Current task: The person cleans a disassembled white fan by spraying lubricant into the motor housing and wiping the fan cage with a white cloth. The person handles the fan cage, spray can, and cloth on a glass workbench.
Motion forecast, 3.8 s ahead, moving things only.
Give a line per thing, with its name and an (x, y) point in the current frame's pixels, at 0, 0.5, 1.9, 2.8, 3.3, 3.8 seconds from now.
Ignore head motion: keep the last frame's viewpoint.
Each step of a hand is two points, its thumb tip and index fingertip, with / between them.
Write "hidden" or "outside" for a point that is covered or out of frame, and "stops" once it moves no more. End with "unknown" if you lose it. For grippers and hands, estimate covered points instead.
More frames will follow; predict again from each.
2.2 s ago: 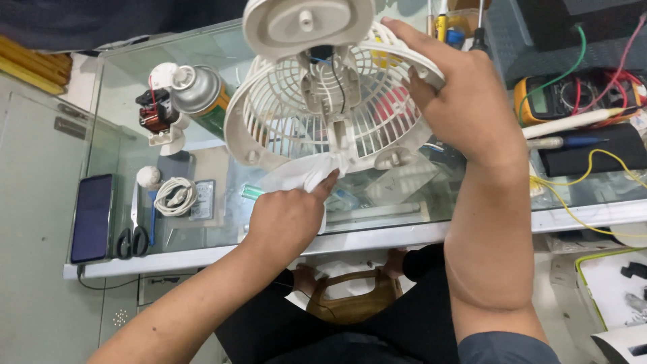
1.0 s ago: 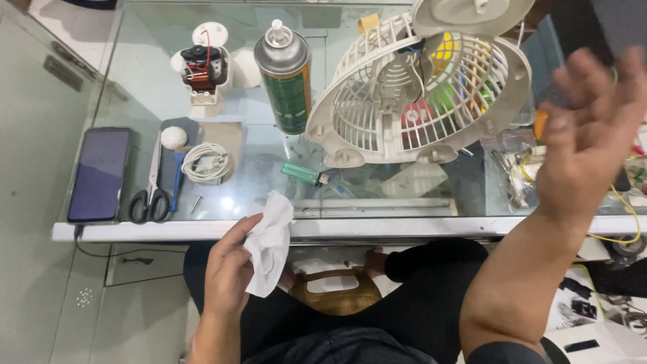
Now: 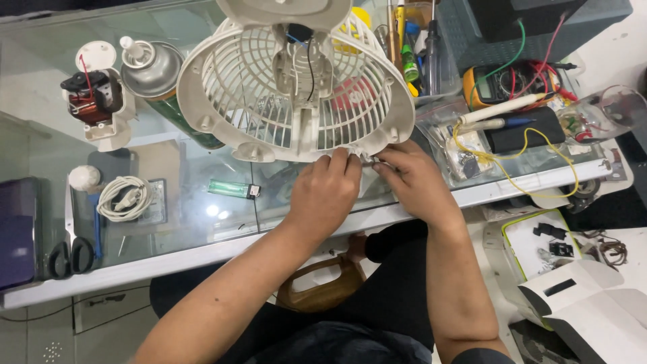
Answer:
white plastic fan cage: (298, 86) (305, 86) (289, 96) stops
white cloth: (360, 163) (361, 178) (360, 193) (312, 176) (338, 162) (316, 168)
left hand: (348, 163)/(348, 161) (351, 187)/(353, 176) (357, 209)/(354, 195) (310, 193)/(323, 176) (331, 183)/(335, 179) (321, 186)/(330, 176)
right hand: (374, 166)/(366, 156) (376, 158)/(375, 160) (364, 154)/(386, 180) stops

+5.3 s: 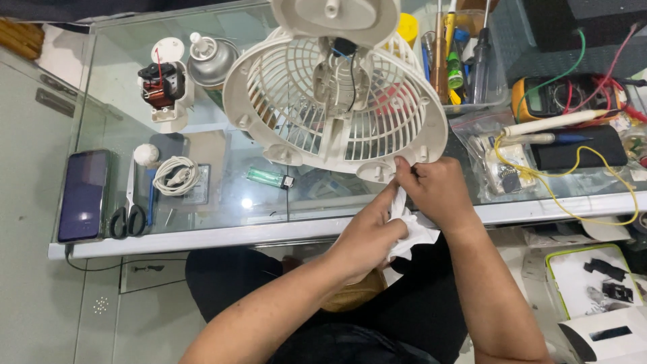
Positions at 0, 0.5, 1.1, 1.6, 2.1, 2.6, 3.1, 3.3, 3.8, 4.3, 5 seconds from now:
white plastic fan cage: (337, 99) (349, 107) (365, 103) (319, 106) (319, 106) (319, 106) (343, 101) (349, 102) (346, 101) (345, 103) (345, 97)
white cloth: (409, 224) (300, 256) (253, 214) (290, 230) (271, 253) (306, 268) (204, 207) (239, 175) (258, 153) (251, 151) (263, 153)
left hand: (400, 236)/(397, 192) (284, 263)/(304, 237) (256, 224)/(208, 183) (288, 243)/(267, 210) (288, 274)/(247, 229) (301, 272)/(297, 267) (189, 216)/(188, 211) (257, 191)/(264, 184) (290, 172)/(283, 152) (275, 176)/(268, 165) (287, 185)/(288, 157)
right hand: (399, 161)/(421, 193) (408, 161)/(428, 190) (404, 181)/(422, 173) (299, 277)/(310, 231) (297, 259)/(290, 255) (311, 265)/(314, 240) (399, 176)/(413, 169) (397, 156)/(412, 183) (398, 155)/(401, 165) (396, 156)/(398, 169) (391, 150)/(405, 180)

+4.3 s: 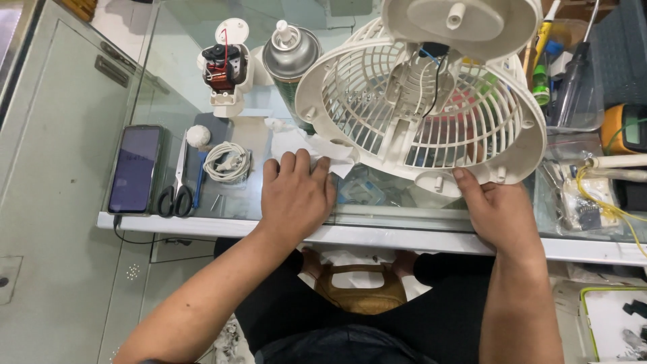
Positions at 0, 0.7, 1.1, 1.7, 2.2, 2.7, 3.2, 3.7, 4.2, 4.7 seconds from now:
white cloth: (306, 147) (318, 150) (310, 148) (294, 144) (311, 150) (315, 157) (304, 141) (308, 147) (288, 178) (280, 165)
left hand: (328, 175)/(321, 163) (338, 187)/(343, 157) (334, 183)/(332, 169) (330, 178)/(325, 157) (335, 189)/(341, 173) (356, 197)/(353, 157) (331, 185)/(326, 156) (322, 173)/(321, 162) (256, 174)/(252, 148) (281, 168)/(285, 147)
right hand: (461, 172)/(459, 185) (455, 164)/(463, 197) (455, 169)/(464, 203) (457, 162)/(462, 193) (460, 170)/(462, 199) (458, 169)/(462, 198) (458, 170)/(462, 196) (457, 176)/(464, 202) (458, 176)/(461, 179) (458, 175)/(465, 200)

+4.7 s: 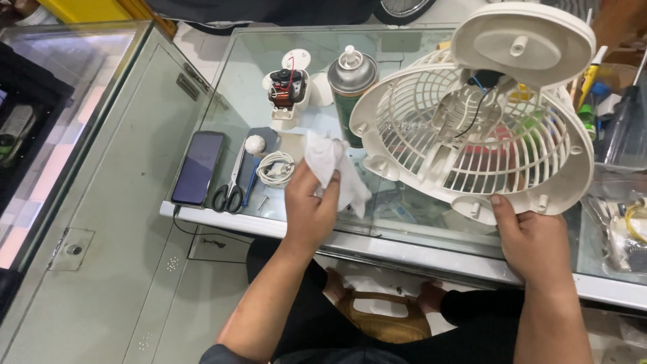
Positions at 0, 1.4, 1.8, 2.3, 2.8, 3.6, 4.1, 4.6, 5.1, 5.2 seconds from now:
white plastic fan cage: (471, 131) (517, 122) (481, 115) (477, 109) (473, 99) (487, 101) (485, 103) (485, 106) stops
white cloth: (334, 170) (256, 186) (334, 180) (396, 168) (400, 164) (435, 182) (412, 165) (421, 186) (414, 161) (405, 144)
left hand: (334, 173)/(340, 155) (233, 229)/(232, 168) (332, 181)/(330, 166) (411, 205)/(407, 169) (401, 200)/(404, 180) (414, 220)/(440, 198) (393, 202)/(411, 177) (421, 207)/(426, 200) (396, 187)/(407, 176) (388, 175)/(399, 164)
right hand: (498, 201)/(505, 227) (595, 175)/(596, 216) (591, 87)/(603, 121) (592, 86)/(585, 52) (552, 97)/(557, 26) (582, 107)/(558, 37) (589, 103)/(568, 38) (591, 101)/(568, 38) (604, 104)/(573, 43) (604, 104)/(574, 43)

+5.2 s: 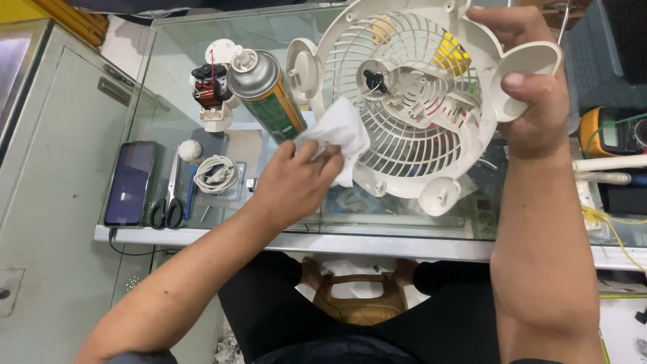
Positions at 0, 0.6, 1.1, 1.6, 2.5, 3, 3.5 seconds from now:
white plastic fan cage: (404, 96) (424, 101) (416, 102) (413, 101) (405, 104) (399, 116) (407, 114)
white cloth: (338, 136) (330, 113) (354, 148) (446, 98) (460, 105) (454, 115) (395, 106)
left hand: (324, 171)/(334, 158) (318, 148)/(336, 129) (337, 173)/(349, 158) (442, 138)/(460, 108) (448, 153)/(472, 108) (448, 149)/(469, 117) (402, 123)/(396, 109)
right hand: (509, 83)/(479, 17) (543, 78)/(504, 16) (541, 79)/(500, 17) (541, 82)/(504, 17) (542, 78)/(501, 26) (532, 79)/(487, 30) (543, 80)/(502, 36)

